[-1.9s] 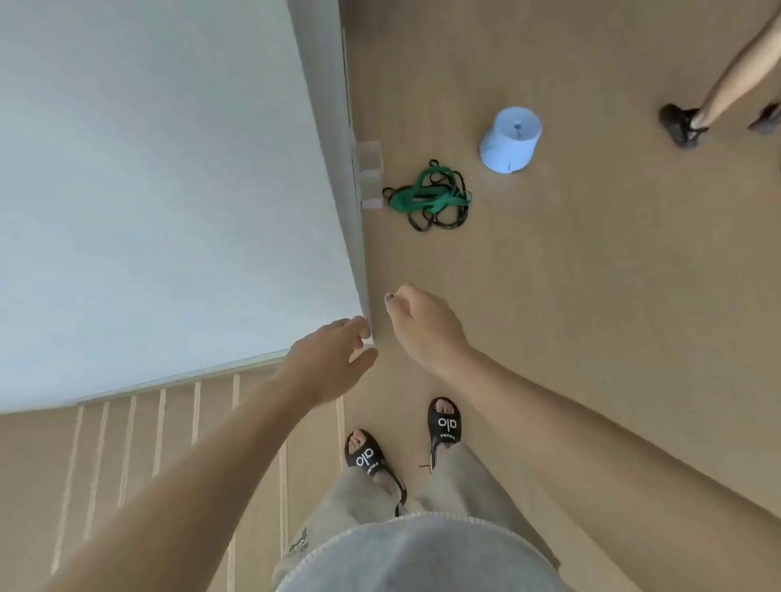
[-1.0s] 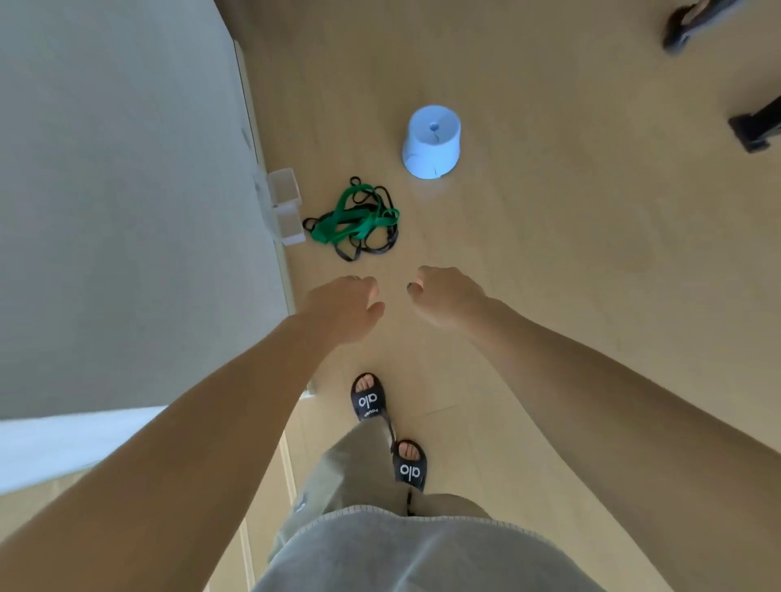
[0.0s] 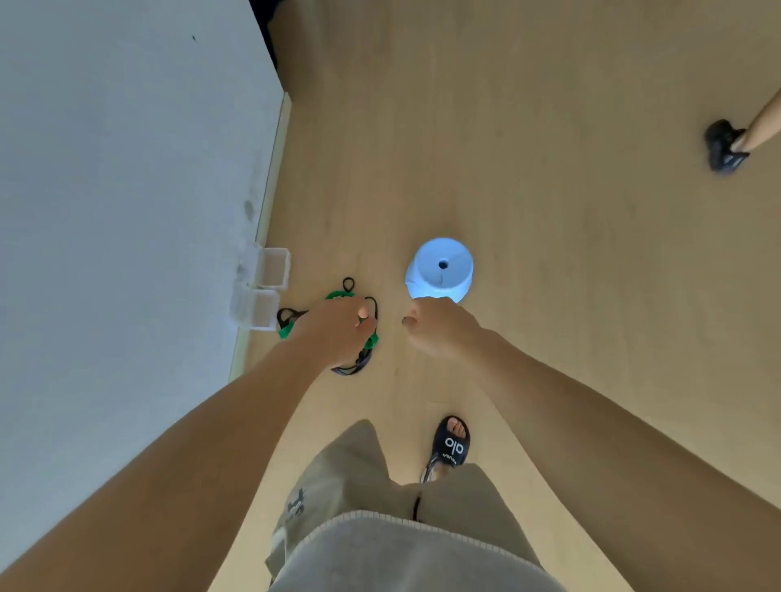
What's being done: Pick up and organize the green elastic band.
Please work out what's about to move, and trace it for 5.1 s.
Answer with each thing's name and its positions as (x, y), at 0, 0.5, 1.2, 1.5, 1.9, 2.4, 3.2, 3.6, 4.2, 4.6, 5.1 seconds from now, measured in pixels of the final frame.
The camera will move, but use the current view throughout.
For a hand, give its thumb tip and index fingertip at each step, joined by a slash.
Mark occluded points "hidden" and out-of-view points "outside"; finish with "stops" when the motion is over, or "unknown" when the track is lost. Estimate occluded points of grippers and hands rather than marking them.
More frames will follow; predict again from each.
green elastic band: (334, 297) (334, 297) (334, 297) (334, 297) (334, 297) (321, 330) (307, 275) (308, 279) (286, 265) (287, 281) (266, 275)
left hand: (367, 317)/(364, 317) (327, 218)/(326, 231) (288, 220)/(291, 228) (333, 268)/(332, 275) (341, 291)/(336, 296) (344, 295)/(330, 296) (311, 228)/(310, 242) (315, 229)/(309, 237) (315, 226)/(306, 227) (286, 233)/(286, 240) (290, 237)/(284, 245)
right hand: (418, 318)/(427, 325) (371, 188)/(379, 198) (306, 203)/(308, 210) (343, 252)/(333, 267) (355, 279)/(344, 293) (346, 285)/(347, 286) (288, 224)/(296, 209) (288, 220)/(288, 211) (282, 204)/(282, 205) (258, 203)/(263, 212) (261, 211)/(261, 211)

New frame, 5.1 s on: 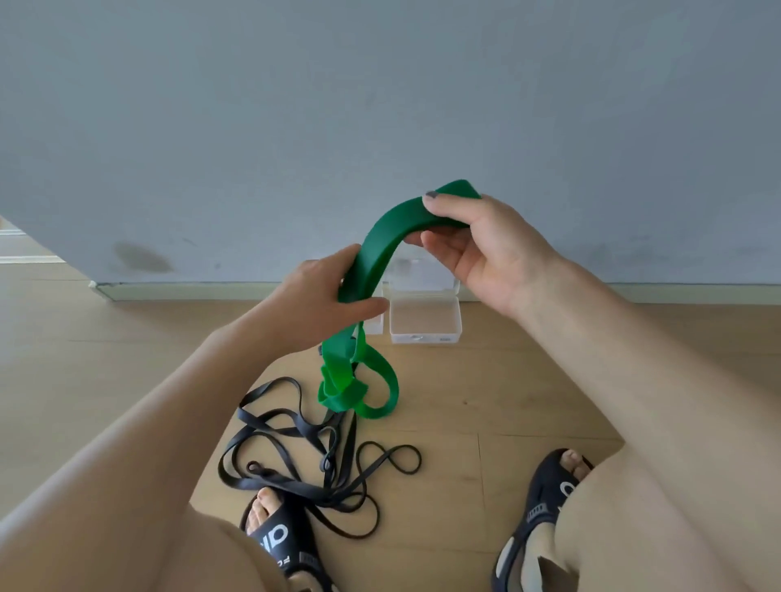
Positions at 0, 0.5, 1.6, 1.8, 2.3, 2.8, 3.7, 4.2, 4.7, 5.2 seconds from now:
green elastic band: (358, 287) (363, 287) (378, 265) (361, 325) (359, 347) (377, 322) (358, 347) (383, 293) (378, 297) (382, 279)
left hand: (387, 302)/(361, 289) (383, 299)/(347, 297) (399, 283)/(369, 274) (382, 278)/(366, 265) (384, 303)/(375, 291) (377, 309)/(372, 289) (405, 307)/(378, 301) (407, 314)/(377, 300) (415, 311)/(394, 296) (400, 305)/(395, 289)
right hand: (424, 203)/(424, 203) (440, 210)/(441, 209) (462, 196)/(467, 203) (469, 208)/(480, 215) (366, 250)/(389, 285) (389, 219)/(396, 225) (361, 239)/(381, 281) (404, 208)/(420, 218) (370, 255)/(382, 275) (408, 213)/(417, 215)

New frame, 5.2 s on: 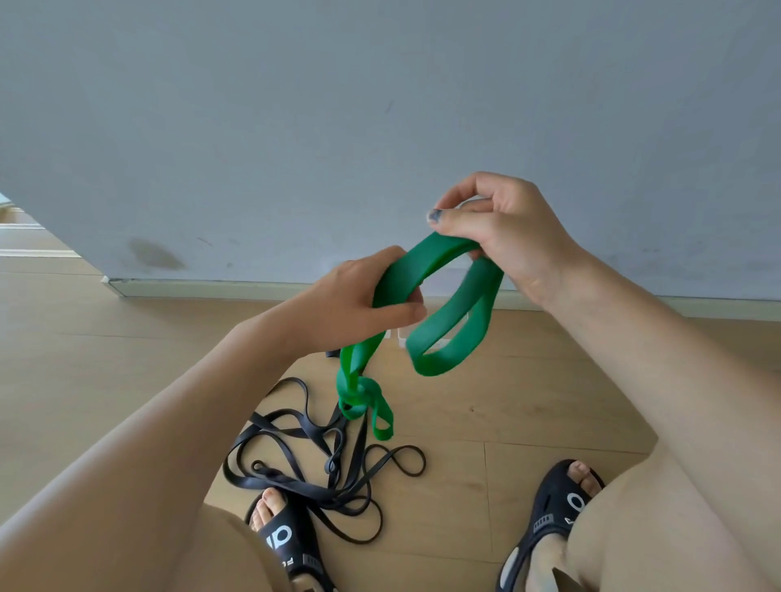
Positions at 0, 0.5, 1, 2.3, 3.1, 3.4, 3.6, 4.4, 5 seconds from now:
green elastic band: (403, 281) (406, 288) (411, 271) (417, 266) (418, 273) (408, 293) (411, 295) (422, 261) (433, 284)
left hand: (419, 308)/(414, 291) (394, 314)/(401, 280) (403, 301)/(393, 290) (414, 313)/(386, 269) (387, 307)/(377, 274) (416, 306)/(424, 264) (416, 316)/(413, 270) (410, 293)/(403, 270) (408, 289)/(402, 279)
right hand: (430, 217)/(439, 218) (435, 224)/(446, 227) (449, 224)/(459, 228) (463, 214)/(491, 247) (463, 228)/(482, 254) (406, 266)/(436, 298) (403, 256)/(450, 281) (453, 223)/(476, 258) (426, 249)/(440, 270)

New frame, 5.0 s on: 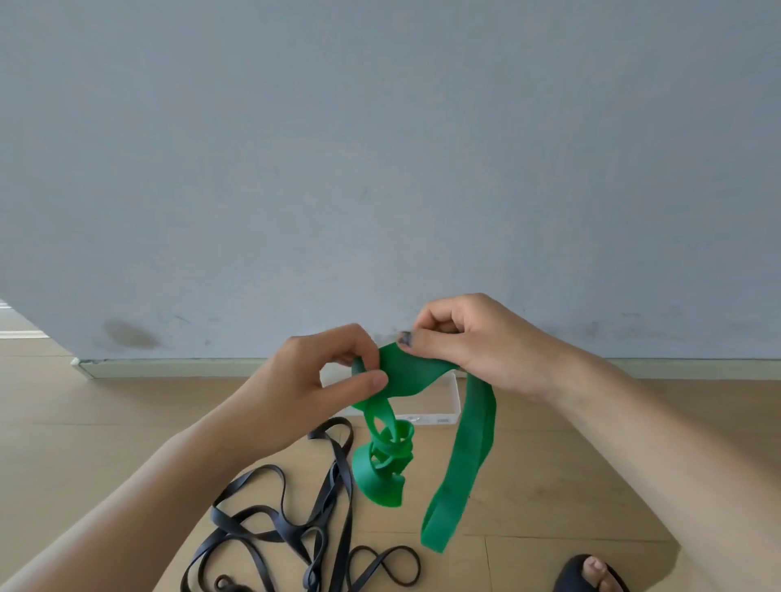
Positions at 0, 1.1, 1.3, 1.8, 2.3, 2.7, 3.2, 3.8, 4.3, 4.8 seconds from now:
green elastic band: (406, 372) (378, 384) (380, 378) (396, 391) (415, 378) (414, 372) (402, 384) (407, 364) (417, 353) (415, 330)
left hand: (381, 379)/(373, 369) (368, 371)/(367, 381) (367, 363)/(366, 373) (398, 411)/(387, 396) (394, 382)/(379, 388) (384, 370)/(377, 380) (373, 368)/(383, 386) (395, 381)/(375, 359) (417, 427)/(412, 386) (408, 469)/(403, 434)
right hand: (397, 335)/(413, 356) (389, 367)/(420, 380) (393, 367)/(421, 369) (408, 385)/(427, 388) (427, 358)/(447, 370) (433, 352)/(448, 361) (409, 383)/(400, 366) (423, 345)/(423, 344) (422, 323)/(425, 328) (436, 290)/(440, 297)

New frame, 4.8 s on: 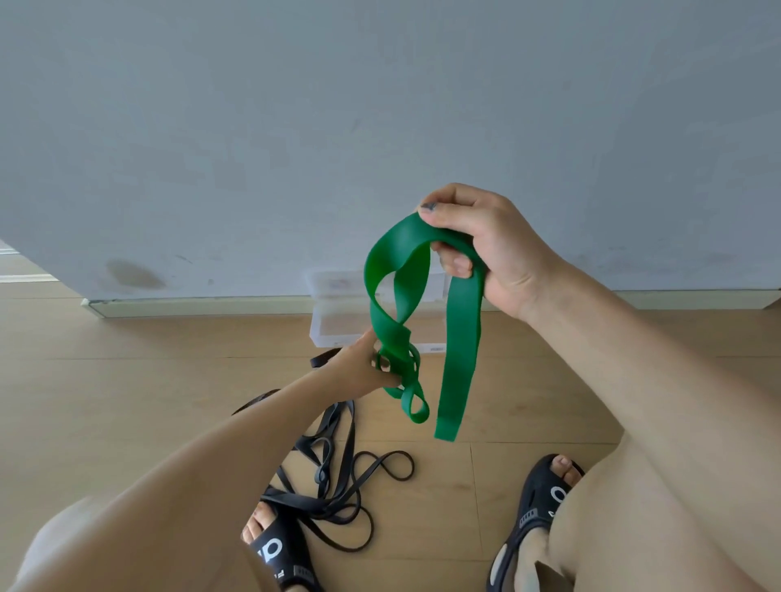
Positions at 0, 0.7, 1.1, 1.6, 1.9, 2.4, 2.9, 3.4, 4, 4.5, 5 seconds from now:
green elastic band: (406, 259) (429, 237) (413, 264) (405, 256) (415, 273) (403, 283) (429, 324) (452, 344) (419, 307) (415, 299) (403, 319)
left hand: (402, 383)/(398, 356) (301, 415)/(303, 418) (328, 284)/(338, 303) (295, 304)/(304, 307) (294, 268)/(312, 286) (255, 288)/(242, 283) (284, 321)/(267, 317) (404, 336)/(406, 285) (399, 295)/(397, 311) (397, 277)/(391, 282) (394, 294)/(389, 304)
right hand: (424, 217)/(428, 222) (509, 169)/(517, 175) (459, 216)/(465, 219) (476, 210)/(482, 213) (470, 228)/(473, 232) (502, 247)/(492, 250) (489, 233)/(486, 238) (410, 270)/(410, 271) (418, 260)/(416, 256) (419, 271)/(421, 279) (390, 291)/(418, 317)

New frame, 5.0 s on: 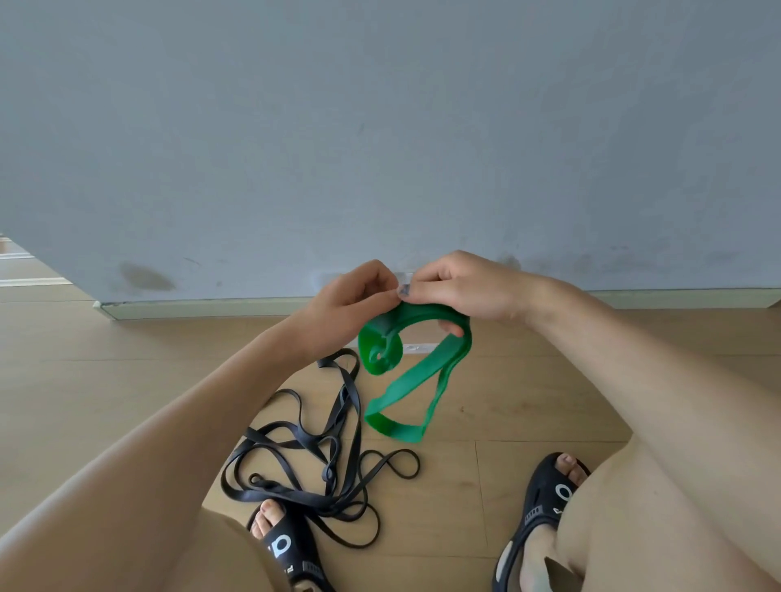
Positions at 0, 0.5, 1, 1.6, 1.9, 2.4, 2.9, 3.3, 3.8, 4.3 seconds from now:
green elastic band: (409, 317) (403, 279) (400, 317) (405, 300) (411, 288) (412, 268) (410, 280) (410, 294) (433, 261) (425, 320)
left hand: (400, 293)/(395, 302) (379, 277)/(379, 296) (386, 295)/(395, 309) (387, 284)/(377, 303) (385, 287)/(383, 301) (381, 279)/(404, 300) (377, 289)/(380, 282) (389, 297)/(391, 296) (374, 312)/(386, 306) (372, 305)/(383, 304)
right hand: (396, 290)/(424, 315) (420, 248)/(450, 277) (392, 289)/(419, 318) (396, 271)/(425, 290) (412, 248)/(443, 265) (428, 232)/(458, 244) (424, 242)/(443, 278) (397, 253)/(424, 280) (454, 212)/(493, 226) (384, 284)/(403, 321)

